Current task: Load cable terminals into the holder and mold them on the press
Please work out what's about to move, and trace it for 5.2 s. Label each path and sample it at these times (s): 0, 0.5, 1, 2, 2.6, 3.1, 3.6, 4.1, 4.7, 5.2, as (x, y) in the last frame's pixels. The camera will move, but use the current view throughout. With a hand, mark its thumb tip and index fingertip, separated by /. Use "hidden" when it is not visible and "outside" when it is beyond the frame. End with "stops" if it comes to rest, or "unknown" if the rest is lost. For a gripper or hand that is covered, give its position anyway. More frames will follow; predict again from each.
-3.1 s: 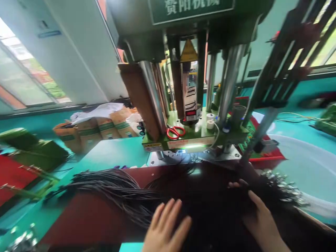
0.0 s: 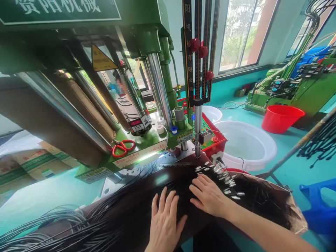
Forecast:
large bundle of black cables with metal terminals: (176, 200) (176, 196) (171, 201) (166, 210) stops
small bunch of black cables with bare terminals: hidden hidden (174, 186) (189, 182) (193, 181) (201, 185) (200, 186) (201, 185) (207, 194) (196, 197)
left hand: (180, 210)/(180, 194) (180, 211)/(178, 191) (175, 185)/(174, 186) (183, 182)/(184, 193) (185, 187)/(184, 201) (197, 188)/(198, 195) (183, 178)/(183, 179) (198, 187)/(196, 193) (208, 197)/(207, 208) (203, 196)/(209, 207)
right hand: (192, 197)/(190, 189) (196, 204)/(190, 179) (200, 200)/(192, 186) (203, 180)/(197, 174) (213, 168)/(209, 165) (214, 178)/(209, 176) (212, 176)/(209, 178) (213, 178)/(207, 173) (212, 181)/(205, 184) (188, 178)/(175, 171)

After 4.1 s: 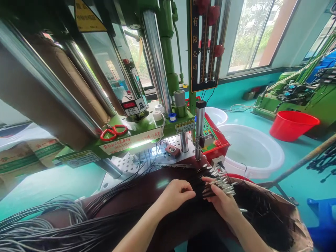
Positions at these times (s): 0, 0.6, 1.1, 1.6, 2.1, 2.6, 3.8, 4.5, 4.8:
small bunch of black cables with bare terminals: (198, 190) (204, 201) (191, 203) (170, 193) (166, 196) (187, 199) (185, 196) (178, 190) (180, 192)
slotted metal holder bar: (176, 166) (176, 166) (176, 166) (171, 165) (175, 176) (199, 180) (197, 182) (194, 180) (193, 180)
left hand: (194, 192)/(192, 198) (204, 204)/(202, 216) (199, 202)/(204, 214) (175, 187)/(181, 191) (171, 189)/(175, 196) (200, 197)/(197, 200) (194, 195)/(193, 199) (184, 183)/(183, 190) (188, 188)/(186, 195)
right hand: (211, 184)/(205, 179) (210, 187)/(203, 190) (184, 183)/(172, 174) (179, 170)/(174, 165) (191, 189)/(187, 190) (204, 188)/(199, 181) (201, 189)/(198, 180) stops

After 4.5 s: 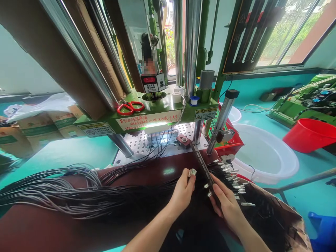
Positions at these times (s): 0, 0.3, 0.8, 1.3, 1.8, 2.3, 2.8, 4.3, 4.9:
small bunch of black cables with bare terminals: (190, 180) (191, 181) (190, 182) (187, 181) (186, 181) (186, 181) (182, 181) (180, 192) (178, 180)
slotted metal holder bar: (205, 173) (204, 172) (202, 172) (201, 173) (198, 174) (198, 175) (195, 175) (183, 183) (177, 173)
left hand: (196, 174)/(194, 180) (200, 179)/(197, 185) (200, 180)/(196, 186) (191, 172)/(189, 178) (191, 174)/(189, 181) (194, 176)/(189, 184) (183, 169)/(180, 177) (180, 168)/(179, 175) (159, 152)/(151, 145)
right hand: (212, 183)/(208, 173) (212, 184)/(206, 174) (209, 186)/(204, 174) (210, 184)/(205, 174) (209, 186)/(202, 176) (209, 186)/(202, 176) (208, 186)/(201, 177) (202, 193)/(197, 180) (198, 178)/(196, 168)

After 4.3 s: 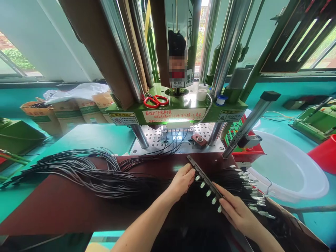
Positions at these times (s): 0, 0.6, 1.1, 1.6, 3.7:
small bunch of black cables with bare terminals: (197, 192) (193, 179) (191, 176) (190, 174) (190, 174)
slotted metal holder bar: (208, 183) (201, 172) (186, 165) stops
slotted metal holder bar: (175, 130) (175, 130) (176, 130) (177, 131) (179, 137)
left hand: (198, 168)/(195, 174) (174, 148)/(166, 141) (178, 154)/(168, 141) (175, 154)/(169, 141) (174, 148)/(177, 147)
right hand: (219, 197)/(211, 183) (213, 181)/(210, 170) unknown

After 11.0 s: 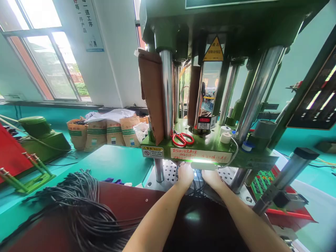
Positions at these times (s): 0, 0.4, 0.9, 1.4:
left hand: (189, 168)/(192, 167) (199, 170)/(200, 169) (197, 166)/(198, 166) (192, 175)/(192, 167)

